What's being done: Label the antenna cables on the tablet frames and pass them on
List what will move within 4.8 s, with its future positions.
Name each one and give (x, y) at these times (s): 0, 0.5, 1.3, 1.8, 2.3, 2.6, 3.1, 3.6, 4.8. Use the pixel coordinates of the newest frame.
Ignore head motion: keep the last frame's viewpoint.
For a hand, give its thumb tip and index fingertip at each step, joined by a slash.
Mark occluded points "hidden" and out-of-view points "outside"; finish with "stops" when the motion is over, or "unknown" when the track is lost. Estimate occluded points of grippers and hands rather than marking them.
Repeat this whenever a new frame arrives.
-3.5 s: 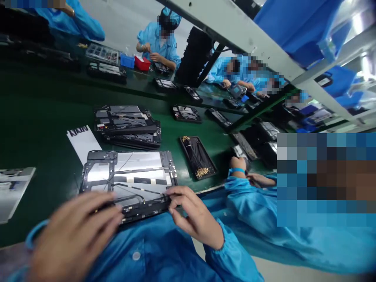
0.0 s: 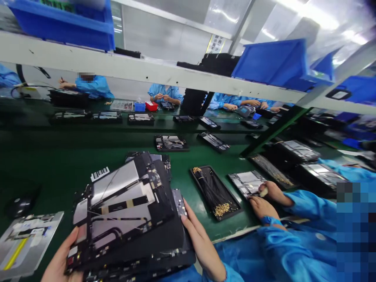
stack of black tablet frames: (126, 215) (129, 183) (139, 155) (146, 167) stops
tablet frame with curled flex cable: (172, 143) (172, 143) (172, 143) (172, 143) (172, 143) (148, 141) (135, 138) (140, 226) (140, 226)
tablet frames with beige tape: hidden (140, 239) (140, 239) (136, 233) (144, 226) (144, 226) (144, 226) hidden hidden
white label sheet: (100, 174) (100, 174) (100, 174) (100, 174) (100, 174) (100, 174) (100, 174) (100, 174) (84, 207)
right hand: (183, 215)/(182, 198) (182, 196)/(182, 183) (167, 154)/(173, 149) (186, 222)/(181, 203) (173, 140)/(174, 139) (161, 141)/(163, 141) (164, 142)/(163, 137) unknown

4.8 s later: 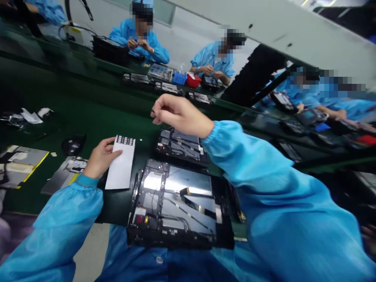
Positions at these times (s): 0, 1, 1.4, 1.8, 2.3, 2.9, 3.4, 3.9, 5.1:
tablet frame with curled flex cable: (176, 204) (178, 197) (176, 196) (177, 194) (179, 200) (180, 198) (184, 201) (183, 199) (170, 191)
white label sheet: (120, 163) (121, 170) (121, 170) (121, 170) (121, 170) (121, 170) (121, 173) (131, 169) (130, 160)
left hand: (127, 149)/(119, 138) (160, 235)/(169, 236) (162, 231)/(169, 232) (163, 229)/(169, 234) (141, 211)/(141, 203) (156, 233)/(159, 223) (123, 159)/(121, 150) (133, 155)/(129, 145) (182, 249)/(193, 244)
right hand: (157, 117)/(156, 119) (176, 241)/(170, 234) (181, 241)/(176, 236) (181, 239)/(175, 235) (177, 244)/(168, 236) (175, 235)/(171, 234) (189, 251)/(178, 234) (135, 148)/(133, 150) (227, 250)/(222, 250)

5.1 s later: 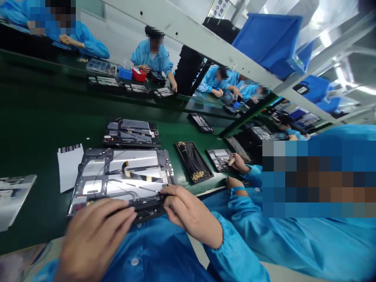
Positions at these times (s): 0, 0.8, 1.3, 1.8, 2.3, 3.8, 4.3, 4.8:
tablet frame with curled flex cable: (122, 180) (121, 181) (120, 183) (120, 184) (122, 183) (131, 133) stops
white label sheet: (70, 167) (70, 167) (70, 167) (70, 167) (70, 167) (67, 174) (75, 179) (76, 178)
left hand: (128, 222)/(136, 213) (153, 202)/(157, 201) (153, 201)/(157, 203) (154, 199)/(156, 199) (148, 202)/(152, 199) (72, 158)/(67, 146) (77, 170)/(57, 152) (78, 168)/(60, 150)
right hand: (166, 204)/(162, 206) (168, 202)/(165, 199) (166, 200)/(163, 200) (166, 201)/(162, 200) (161, 205)/(156, 198) (119, 135)/(119, 132) (68, 162)/(70, 159) (52, 148)/(65, 149)

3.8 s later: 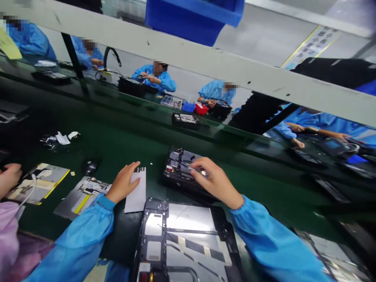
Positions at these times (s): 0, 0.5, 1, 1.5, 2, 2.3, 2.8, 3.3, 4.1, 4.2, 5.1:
tablet frames with beige tape: (187, 247) (187, 247) (187, 247) (187, 247) (186, 242) (187, 240) (185, 238) (185, 237) (188, 242) (185, 241) (181, 245)
left hand: (143, 177)/(142, 164) (141, 186)/(134, 166) (142, 185)/(135, 165) (135, 208)/(139, 197) outside outside outside outside outside outside (140, 193)/(139, 187)
right hand: (190, 175)/(189, 170) (137, 176)/(139, 174) (134, 164)/(139, 166) outside outside outside outside outside outside outside (134, 177)/(137, 174)

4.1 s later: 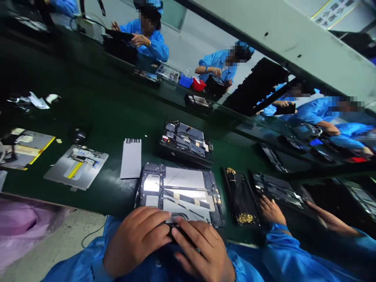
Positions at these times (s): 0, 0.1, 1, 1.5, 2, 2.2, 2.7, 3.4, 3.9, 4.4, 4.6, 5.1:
tablet frames with beige tape: (179, 197) (177, 196) (174, 199) (174, 199) (174, 199) (172, 195) (170, 194) (170, 195) (170, 196) (169, 196) (176, 197) (186, 134)
left hand: (166, 237)/(169, 233) (161, 245)/(160, 232) (133, 163)/(131, 157) (134, 160)/(132, 154) (178, 233)/(186, 225) (201, 244)/(209, 241) (205, 234)/(209, 231) (211, 238)/(211, 229) (211, 239)/(209, 231) (146, 209)/(142, 180) (154, 197)/(154, 166) (178, 138)/(168, 113)
right hand: (176, 252)/(172, 232) (173, 257)/(169, 234) (126, 148)/(129, 146) (134, 120)/(137, 125) (227, 227)/(226, 232) (225, 232)/(217, 228) (223, 234)/(209, 223) (219, 230)/(216, 227) (213, 243)/(212, 226) (204, 241)/(215, 210) (218, 242)/(232, 212) (202, 155)/(211, 142)

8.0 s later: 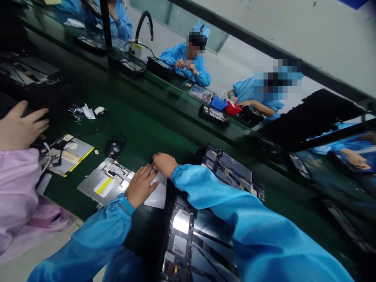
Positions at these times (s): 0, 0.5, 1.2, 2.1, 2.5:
black and silver tablet frame: (203, 247) (203, 247) (204, 235) (202, 232) (201, 232)
white label sheet: (156, 190) (160, 181) (173, 192) stops
left hand: (158, 181)/(159, 172) (162, 178)/(161, 169) outside outside outside
right hand: (153, 167)/(154, 162) (199, 169)/(189, 171) outside outside outside

